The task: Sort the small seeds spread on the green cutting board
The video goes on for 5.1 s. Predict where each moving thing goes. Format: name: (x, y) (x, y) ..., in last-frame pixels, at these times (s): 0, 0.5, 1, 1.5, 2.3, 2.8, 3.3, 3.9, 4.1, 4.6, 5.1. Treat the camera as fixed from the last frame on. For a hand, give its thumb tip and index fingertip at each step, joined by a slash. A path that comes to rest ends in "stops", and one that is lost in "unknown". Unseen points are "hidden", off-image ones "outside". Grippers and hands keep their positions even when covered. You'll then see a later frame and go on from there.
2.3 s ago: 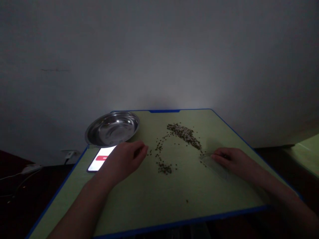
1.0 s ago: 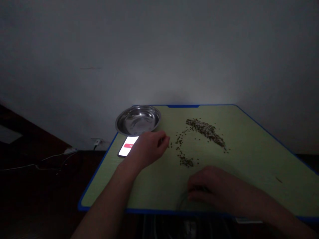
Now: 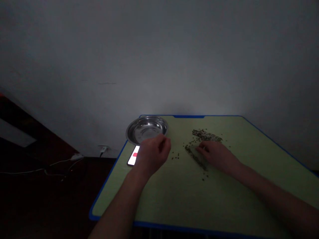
clear plastic protractor: (199, 157) (197, 144) (195, 143) (194, 144) (188, 145) (175, 145) (177, 167) (189, 199) (195, 213) (195, 203) (165, 213)
pile of small seeds: (203, 139) (201, 145) (200, 145) (200, 145) (206, 144) (212, 143) stops
right hand: (198, 147)/(200, 153) (196, 135)/(199, 142) (195, 135)/(199, 142) (194, 136)/(198, 142) (187, 138)/(190, 142) (171, 142)/(171, 144) (172, 162)/(172, 164) (182, 193)/(183, 195) (186, 203)/(186, 207) (187, 196)/(191, 204) (156, 208)/(159, 205)

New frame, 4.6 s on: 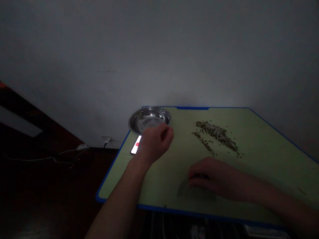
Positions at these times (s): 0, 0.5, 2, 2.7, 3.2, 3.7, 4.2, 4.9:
clear plastic protractor: (196, 190) (167, 198) (245, 181) (223, 167) (210, 159) (201, 129) (206, 131) (230, 119)
pile of small seeds: (216, 135) (216, 135) (216, 135) (216, 135) (216, 135) (206, 138) (205, 134) (218, 132)
left hand: (171, 130)/(166, 139) (169, 129)/(165, 138) (173, 135)/(167, 144) (177, 139)/(171, 147) stops
right hand: (189, 183)/(192, 190) (158, 193)/(161, 190) (239, 175)/(237, 177) unknown

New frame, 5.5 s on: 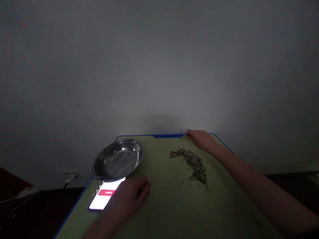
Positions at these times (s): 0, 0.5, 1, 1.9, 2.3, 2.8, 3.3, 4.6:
clear plastic protractor: (189, 140) (186, 147) (209, 161) (237, 168) (229, 181) (242, 177) (243, 194) (227, 181)
right hand: (188, 138)/(189, 137) (186, 147)/(184, 147) (213, 158)/(210, 161) (238, 164)/(230, 160) (230, 176)/(221, 172) (241, 173)/(234, 169) (242, 185)/(235, 181) (225, 173)/(221, 171)

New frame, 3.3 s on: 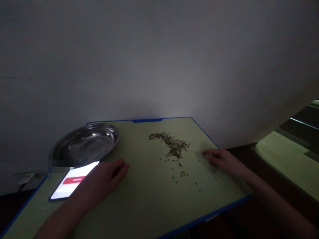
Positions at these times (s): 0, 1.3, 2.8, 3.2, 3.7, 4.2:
clear plastic protractor: (207, 163) (196, 155) (172, 174) (174, 161) (168, 166) (167, 172)
right hand: (207, 155)/(203, 154) (195, 148)/(193, 148) (174, 165)/(173, 162) (174, 157)/(173, 156) (165, 159)/(166, 164) (165, 165)/(165, 170)

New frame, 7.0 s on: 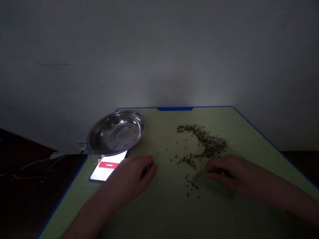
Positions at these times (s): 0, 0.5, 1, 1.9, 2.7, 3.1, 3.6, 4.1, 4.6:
clear plastic protractor: (213, 183) (213, 174) (188, 165) (191, 163) (198, 170) (194, 165) (192, 149) (205, 145) (196, 145)
pile of small seeds: (208, 142) (208, 142) (208, 142) (208, 142) (208, 142) (208, 142) (198, 143) (199, 144) (195, 147)
right hand: (210, 176)/(217, 183) (209, 165)/(210, 172) (189, 154)/(189, 159) (190, 152)/(190, 161) (196, 156)/(196, 165) (194, 153)/(191, 156) (193, 140)/(192, 143) (203, 139)/(204, 142) (194, 140)/(195, 143)

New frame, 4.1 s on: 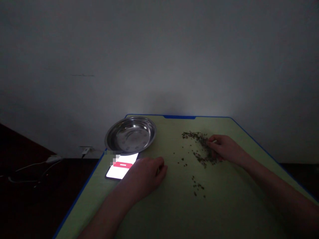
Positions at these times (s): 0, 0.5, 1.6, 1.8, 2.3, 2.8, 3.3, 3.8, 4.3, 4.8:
clear plastic protractor: (208, 150) (200, 150) (195, 153) (193, 152) (182, 151) (189, 169) (204, 176) (168, 166) (168, 195) (198, 176)
left hand: (164, 168)/(158, 175) (164, 168)/(157, 175) (164, 168)/(158, 176) (164, 168)/(158, 175) (163, 166)/(157, 174) (164, 163)/(158, 171) (163, 163)/(158, 171) (156, 155)/(153, 163) (155, 155)/(151, 163) (158, 156)/(154, 165)
right hand: (206, 144)/(207, 147) (199, 144)/(200, 148) (197, 149)/(196, 151) (195, 147)/(194, 150) (180, 146)/(178, 147) (184, 162)/(180, 165) (202, 165)/(199, 168) (163, 159)/(162, 158) (159, 186)/(156, 187) (193, 167)/(190, 171)

